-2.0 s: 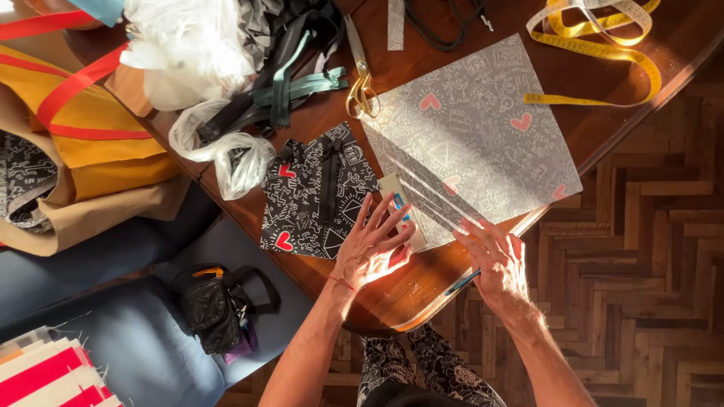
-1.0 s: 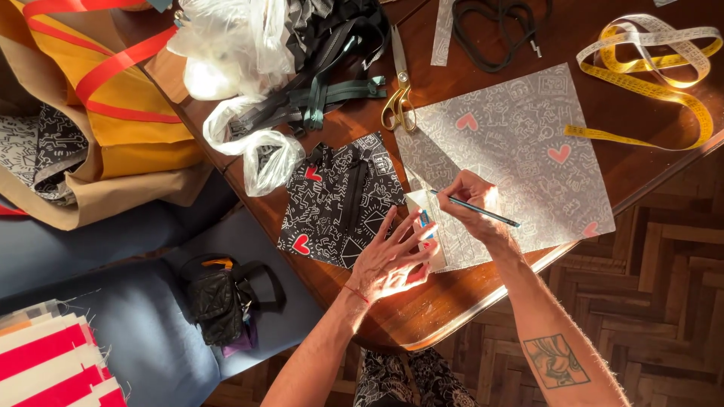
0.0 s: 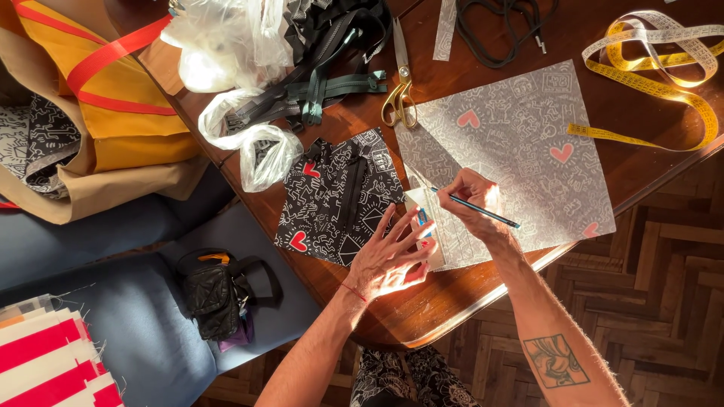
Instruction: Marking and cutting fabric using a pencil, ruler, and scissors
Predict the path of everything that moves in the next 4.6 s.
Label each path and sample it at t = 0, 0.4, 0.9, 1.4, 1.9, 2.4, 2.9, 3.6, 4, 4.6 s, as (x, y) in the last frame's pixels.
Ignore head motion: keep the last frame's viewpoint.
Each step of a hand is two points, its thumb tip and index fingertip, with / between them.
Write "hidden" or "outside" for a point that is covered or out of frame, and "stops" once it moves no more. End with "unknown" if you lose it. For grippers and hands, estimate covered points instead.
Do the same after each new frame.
small cream ruler with blue label: (425, 228) (425, 227) (423, 227) (424, 227) (424, 228) (415, 202) (417, 194) (422, 197) stops
blue pencil: (475, 208) (475, 208) (477, 207) (476, 207) (490, 204) (524, 224) (519, 229) (519, 228) (521, 221) (469, 187)
left hand: (426, 267)/(447, 242) (419, 255)/(451, 250) (424, 252)/(446, 246) (426, 268)/(437, 243) (423, 252)/(441, 245) (420, 241)/(420, 200) (417, 236)/(427, 190) (421, 241)/(433, 192) stops
right hand: (436, 191)/(445, 193) (437, 191)/(445, 192) (438, 190)/(446, 192) (435, 191)/(441, 194) (443, 188)/(450, 188) (481, 198)/(489, 203) (482, 200)/(489, 204) (482, 200)/(490, 203) (482, 197)/(489, 200) (443, 170)/(451, 170)

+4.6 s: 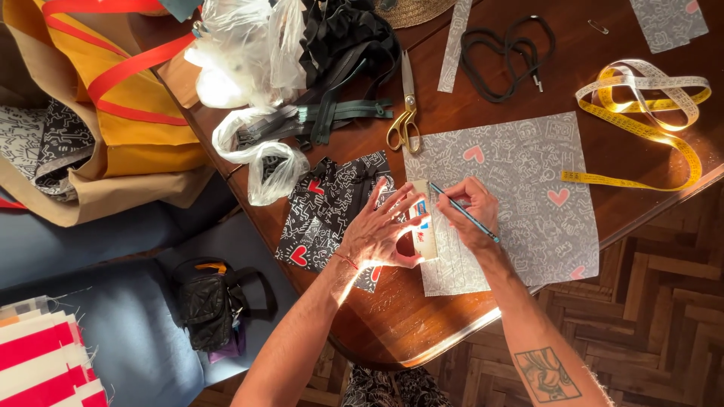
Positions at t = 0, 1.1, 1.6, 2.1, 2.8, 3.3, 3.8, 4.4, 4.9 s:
small cream ruler with blue label: (422, 220) (442, 219) (442, 218) (444, 220) (443, 219) (434, 224) (449, 293) (437, 314) (441, 276)
blue pencil: (465, 213) (508, 233) (509, 234) (495, 217) (485, 227) (521, 281) (483, 313) (420, 302) (420, 302)
left hand: (418, 261)/(433, 211) (437, 261)/(452, 213) (436, 262)/(456, 213) (437, 260)/(456, 212) (437, 259)/(453, 210) (442, 265)/(442, 219) (450, 323)/(447, 284) (440, 342)/(444, 302) (434, 301)/(444, 266)
right hand: (441, 195)/(448, 196) (484, 212)/(487, 218) (483, 211)/(487, 215) (468, 198)/(472, 199) (457, 207)/(466, 215) (501, 242)/(502, 243) (502, 288)/(482, 257) (494, 301)/(466, 278) (510, 300)/(502, 276)

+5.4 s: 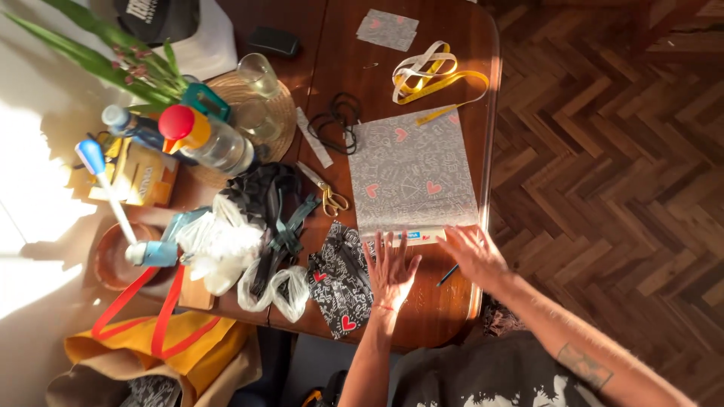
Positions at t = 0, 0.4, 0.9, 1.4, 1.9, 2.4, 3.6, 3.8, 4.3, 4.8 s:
small cream ruler with blue label: (413, 236) (396, 237) (390, 237) (388, 233) stops
left hand: (422, 257)/(409, 234) (408, 265)/(397, 239) (404, 263)/(395, 242) (403, 262)/(394, 240) stops
right hand: (469, 254)/(434, 238) (465, 263)/(432, 240) (434, 247)/(412, 241) (431, 245)/(414, 237) (441, 246)/(414, 237) (433, 244)/(413, 237) (435, 246)/(413, 238) (435, 246)/(413, 238) (436, 246)/(413, 237) (430, 243)/(412, 236)

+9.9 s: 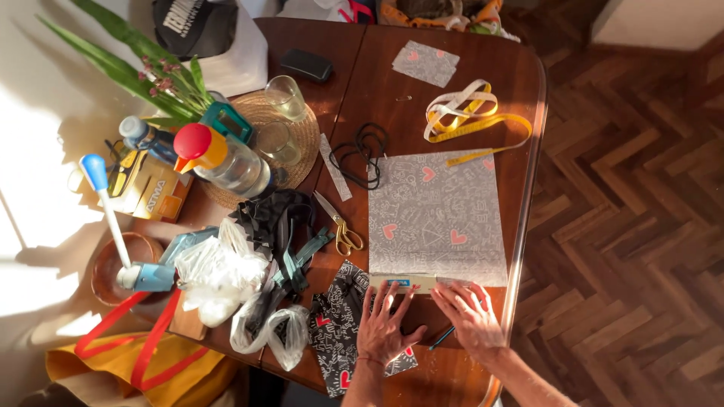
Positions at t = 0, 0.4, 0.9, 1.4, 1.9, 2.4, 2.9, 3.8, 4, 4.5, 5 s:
small cream ruler with blue label: (403, 284) (404, 286) (404, 284) (419, 286) (424, 288) (423, 287) (419, 286) (408, 289) (406, 288) stops

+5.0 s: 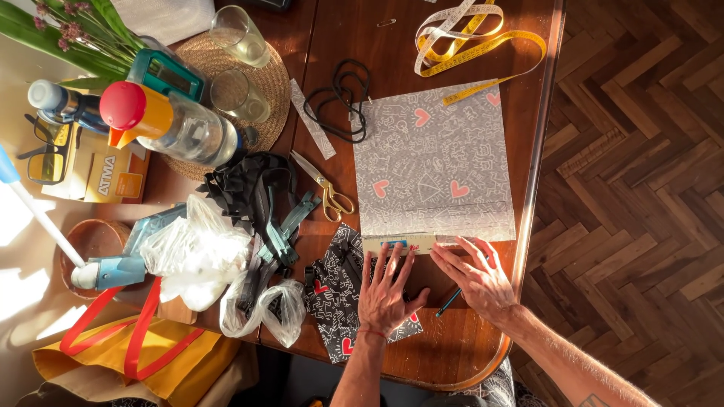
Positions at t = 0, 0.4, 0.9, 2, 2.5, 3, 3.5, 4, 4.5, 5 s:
blue pencil: (449, 302) (449, 302) (450, 219) (461, 218) (450, 219) (455, 221) (454, 222) (455, 219) (438, 222) (428, 226)
right hand: (455, 267)/(434, 253) (460, 266)/(433, 254) (420, 228)/(425, 221) (430, 230)/(440, 223) (420, 226)/(428, 222) (423, 228)/(432, 226) (425, 228)/(432, 226) (424, 227)/(433, 226) (413, 228)/(419, 224) (401, 231)/(408, 228)

